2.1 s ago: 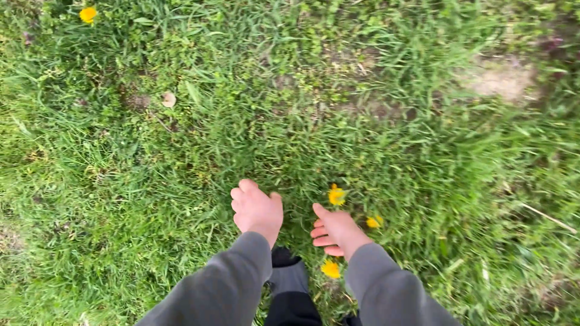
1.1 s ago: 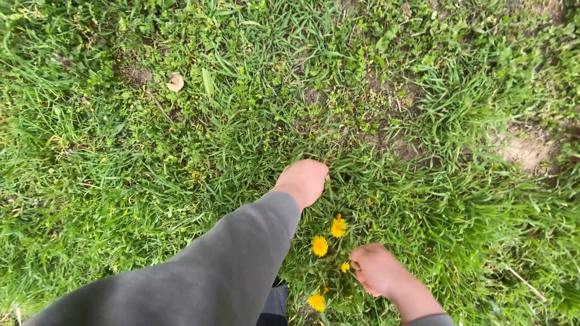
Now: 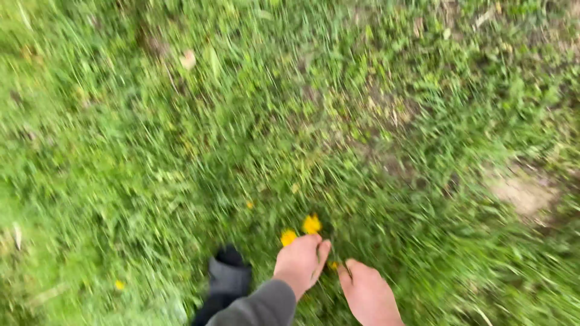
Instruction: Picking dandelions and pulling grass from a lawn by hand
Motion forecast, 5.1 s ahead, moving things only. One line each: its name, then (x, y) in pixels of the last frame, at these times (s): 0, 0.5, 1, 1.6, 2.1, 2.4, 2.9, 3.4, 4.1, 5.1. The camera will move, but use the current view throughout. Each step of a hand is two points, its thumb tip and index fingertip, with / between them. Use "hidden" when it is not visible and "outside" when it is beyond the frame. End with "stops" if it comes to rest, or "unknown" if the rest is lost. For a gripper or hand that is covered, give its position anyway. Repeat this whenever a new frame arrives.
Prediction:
left hand: (328, 241)/(319, 260) (416, 249)/(403, 263) (408, 281)/(403, 287) (427, 260)/(400, 277) (418, 259)/(402, 270) (419, 257)/(421, 279) (451, 254)/(443, 261) (463, 240)/(441, 236) (392, 270)/(366, 275) (372, 268)/(365, 286)
right hand: (341, 269)/(352, 284) (431, 266)/(419, 252) (409, 270)/(404, 280) (409, 267)/(407, 272) (439, 274)/(426, 271) (434, 308)/outside (432, 253)/(423, 254) (414, 310)/(400, 319) (433, 251)/(420, 259) (396, 304)/(391, 309)

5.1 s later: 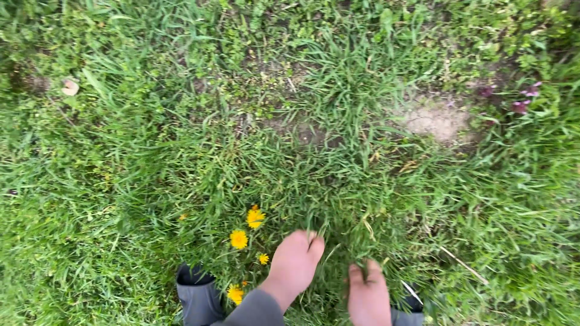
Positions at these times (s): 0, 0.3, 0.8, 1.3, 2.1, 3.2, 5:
left hand: (320, 239)/(315, 258) (268, 240)/(275, 228) (316, 188)/(309, 204) (268, 244)/(258, 244) (253, 263)/(249, 265) (238, 271)/(232, 287) unknown
right hand: (354, 266)/(351, 273) (323, 206)/(328, 221) (334, 225)/(329, 242) (312, 230)/(310, 230) (292, 257)/(287, 259) (264, 260)/(272, 274) (309, 207)/(313, 217)

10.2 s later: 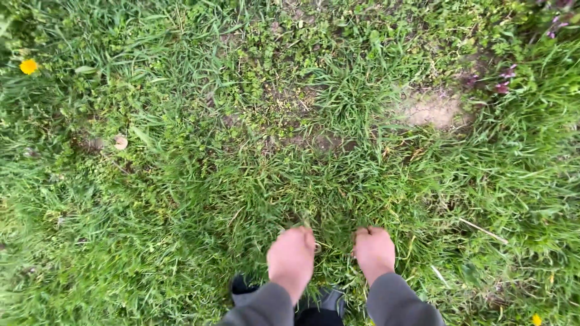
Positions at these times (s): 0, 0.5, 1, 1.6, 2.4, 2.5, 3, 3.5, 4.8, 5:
left hand: (306, 234)/(307, 246) (356, 156)/(326, 172) (347, 226)/(349, 242) (407, 148)/(366, 161) (312, 242)/(314, 237) (299, 221)/(303, 210) (295, 174)/(298, 179) (279, 224)/(274, 224) (253, 181)/(251, 188) (252, 181)/(250, 186)
right hand: (352, 231)/(351, 238) (361, 193)/(364, 206) (412, 186)/(419, 199) (389, 183)/(388, 192) (388, 180)/(398, 196) (389, 190)/(387, 199) (376, 234)/(379, 240) (315, 178)/(322, 195) (263, 170)/(285, 169) (270, 172)/(278, 182)

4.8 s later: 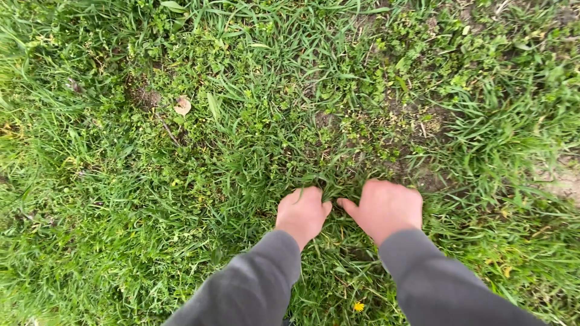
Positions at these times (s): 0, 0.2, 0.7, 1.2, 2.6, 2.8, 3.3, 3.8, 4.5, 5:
handful of green grass: (313, 184) (320, 182) (322, 197) (319, 262) hidden (252, 216) (279, 264) (276, 226) (352, 274) (312, 248)
left hand: (332, 204)/(320, 208) (326, 201)/(316, 204) (319, 213)/(324, 225) (259, 214)/(268, 205) (238, 229)/(225, 225) (240, 236)/(244, 236) (259, 282)/(263, 277) (267, 248)/(267, 236) (313, 281)/(296, 254) (295, 252)/(293, 234)
right hand: (352, 196)/(374, 201) (351, 198)/(355, 211) (352, 203)/(339, 196) (313, 264)/(305, 274) (224, 210)/(243, 233) (259, 219)/(260, 233) (289, 263)/(289, 275) (275, 232)/(290, 240) (348, 279)/(353, 280) (318, 273)/(326, 276)

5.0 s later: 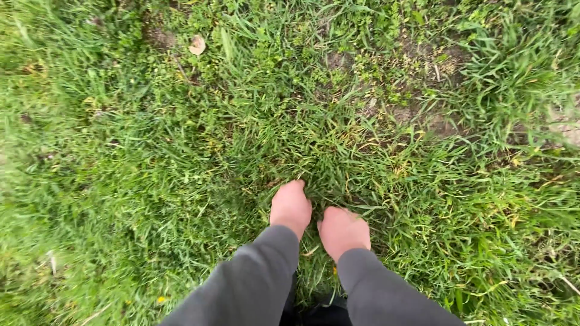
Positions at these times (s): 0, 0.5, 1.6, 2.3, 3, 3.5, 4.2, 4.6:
handful of green grass: (317, 199) (317, 206) (314, 237) (281, 239) (250, 240) (247, 243) (241, 258) (238, 277)
left hand: (301, 200)/(300, 185) (304, 205)/(309, 208) (306, 243)/(303, 254) (237, 223)/(237, 242) (246, 241)/(246, 250) (241, 249)/(241, 258) (227, 264)/(232, 275) (215, 272)/(222, 282)
right hand: (322, 223)/(329, 228) (319, 232)/(315, 244) (315, 246)/(321, 258) (248, 244)/(253, 256) (258, 243)/(257, 249) (260, 249)/(251, 254) (263, 245)/(259, 254) (256, 266)/(258, 273)

